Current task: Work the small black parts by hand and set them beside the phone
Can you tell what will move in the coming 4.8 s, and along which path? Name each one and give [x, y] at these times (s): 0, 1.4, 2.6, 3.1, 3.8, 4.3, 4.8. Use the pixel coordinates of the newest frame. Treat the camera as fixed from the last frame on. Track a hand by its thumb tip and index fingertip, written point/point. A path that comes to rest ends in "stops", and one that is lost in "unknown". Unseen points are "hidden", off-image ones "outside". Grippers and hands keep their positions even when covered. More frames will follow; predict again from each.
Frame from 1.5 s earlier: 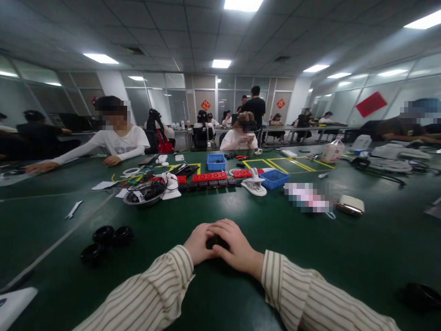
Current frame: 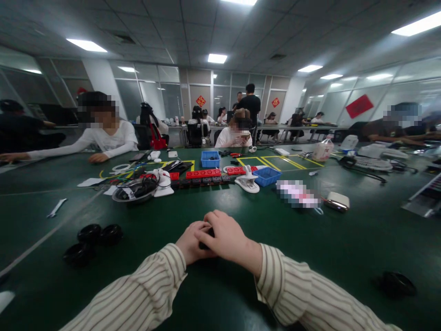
black plastic ring: [205, 241] [204, 245] [188, 239] [129, 243] [100, 252] stops
small black round part: [208, 234] hidden [223, 224] [220, 230] [217, 230] [215, 232] [220, 237]
right hand: [195, 233]/[204, 226] [214, 251]/[209, 251] [217, 225]/[222, 220] [213, 234]/[218, 229] [213, 234]/[216, 231] [210, 239]/[209, 226] [223, 224]/[219, 208]

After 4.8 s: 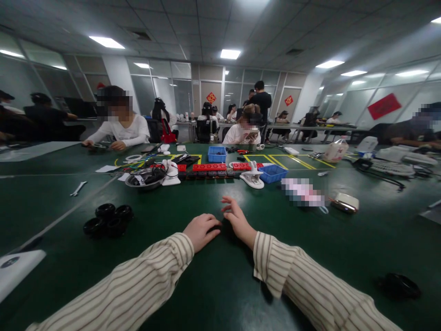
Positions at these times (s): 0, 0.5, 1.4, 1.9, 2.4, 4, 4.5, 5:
small black round part: [222, 225] [183, 221] [101, 213] hidden hidden hidden hidden hidden
black ring assembly: [400, 286] [400, 286] [400, 286] [400, 286] [400, 286] [400, 286] [400, 286] [330, 257]
left hand: [218, 230]/[220, 224] [158, 225]/[164, 214] [116, 214]/[104, 199] unknown
right hand: [225, 213]/[222, 199] [222, 208]/[218, 206] [222, 208]/[217, 213] [221, 208]/[217, 214] [220, 210]/[216, 216] [223, 206]/[219, 206] unknown

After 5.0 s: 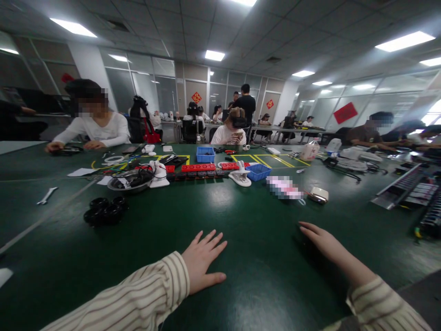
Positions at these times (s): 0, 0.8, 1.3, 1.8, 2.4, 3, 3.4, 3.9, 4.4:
black ring assembly: [308, 241] [204, 232] [206, 226] [208, 226] [204, 229] [209, 224] [202, 226] [210, 223] [202, 228]
left hand: [226, 278]/[228, 242] [218, 252]/[216, 228] [211, 247]/[208, 234] [211, 248]/[212, 232] [204, 242]/[205, 234] [211, 247]/[207, 228] [207, 247]/[207, 234] [212, 253]/[207, 230] [204, 246]/[206, 236]
right hand: [302, 227]/[300, 223] [206, 236]/[197, 219] [202, 237]/[207, 231] [198, 244]/[202, 225] [207, 239]/[202, 235] [199, 235]/[210, 224] [209, 247]/[204, 246] [200, 233]/[209, 224] [208, 244]/[202, 246]

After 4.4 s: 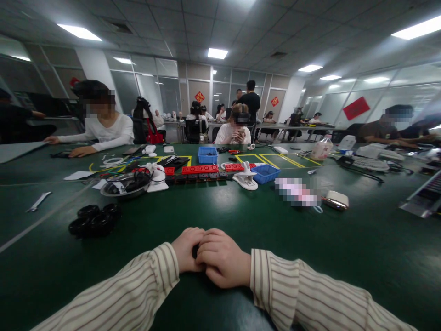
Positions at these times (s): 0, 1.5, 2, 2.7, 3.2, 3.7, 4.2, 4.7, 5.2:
black ring assembly: [198, 252] [206, 251] [206, 252] [197, 255] [208, 251] [197, 252] [205, 250] [205, 254] [206, 251]
left hand: [204, 265]/[206, 251] [211, 269]/[206, 250] [210, 275]/[212, 247] [203, 269]/[205, 256] [213, 270]/[209, 250] [204, 266]/[210, 252] [208, 268]/[210, 245] [210, 271]/[213, 243] [210, 266]/[210, 247]
right hand: [207, 267]/[200, 269] [200, 251]/[208, 246] [205, 259]/[201, 248] [206, 267]/[198, 267] [195, 258]/[207, 248] [208, 262]/[198, 261] [198, 257]/[206, 246] [201, 266]/[195, 252] [202, 253]/[200, 249]

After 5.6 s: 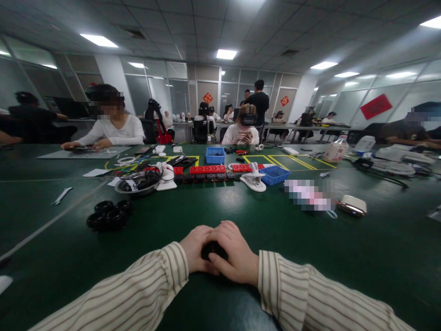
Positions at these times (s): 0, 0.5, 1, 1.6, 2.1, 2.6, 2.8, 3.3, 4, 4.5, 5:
left hand: [218, 273]/[222, 240] [217, 267]/[216, 250] [218, 281]/[222, 240] [212, 268]/[215, 253] [219, 270]/[216, 246] [214, 270]/[221, 246] [219, 280]/[222, 235] [215, 265]/[216, 247] [221, 272]/[216, 236] [217, 263]/[214, 245] [217, 276]/[217, 244]
right hand: [211, 255]/[208, 246] [209, 253]/[210, 249] [210, 261]/[211, 247] [218, 266]/[208, 265] [204, 257]/[213, 246] [214, 263]/[203, 258] [208, 255]/[211, 243] [209, 254]/[210, 246] [217, 241]/[215, 234] [207, 252]/[212, 245] [211, 255]/[210, 236]

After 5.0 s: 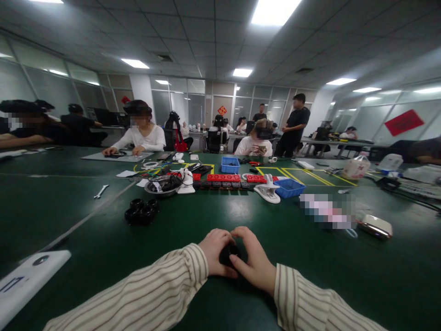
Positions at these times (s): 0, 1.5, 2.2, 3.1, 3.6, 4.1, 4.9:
left hand: [233, 278]/[234, 247] [237, 272]/[234, 247] [236, 282]/[235, 246] [232, 279]/[235, 245] [230, 273]/[230, 256] [235, 274]/[233, 250] [227, 271]/[228, 255]
right hand: [232, 254]/[230, 237] [225, 258]/[230, 247] [226, 254]/[232, 246] [229, 262]/[227, 248] [231, 259]/[227, 254] [230, 263]/[224, 253] [232, 268]/[222, 261]

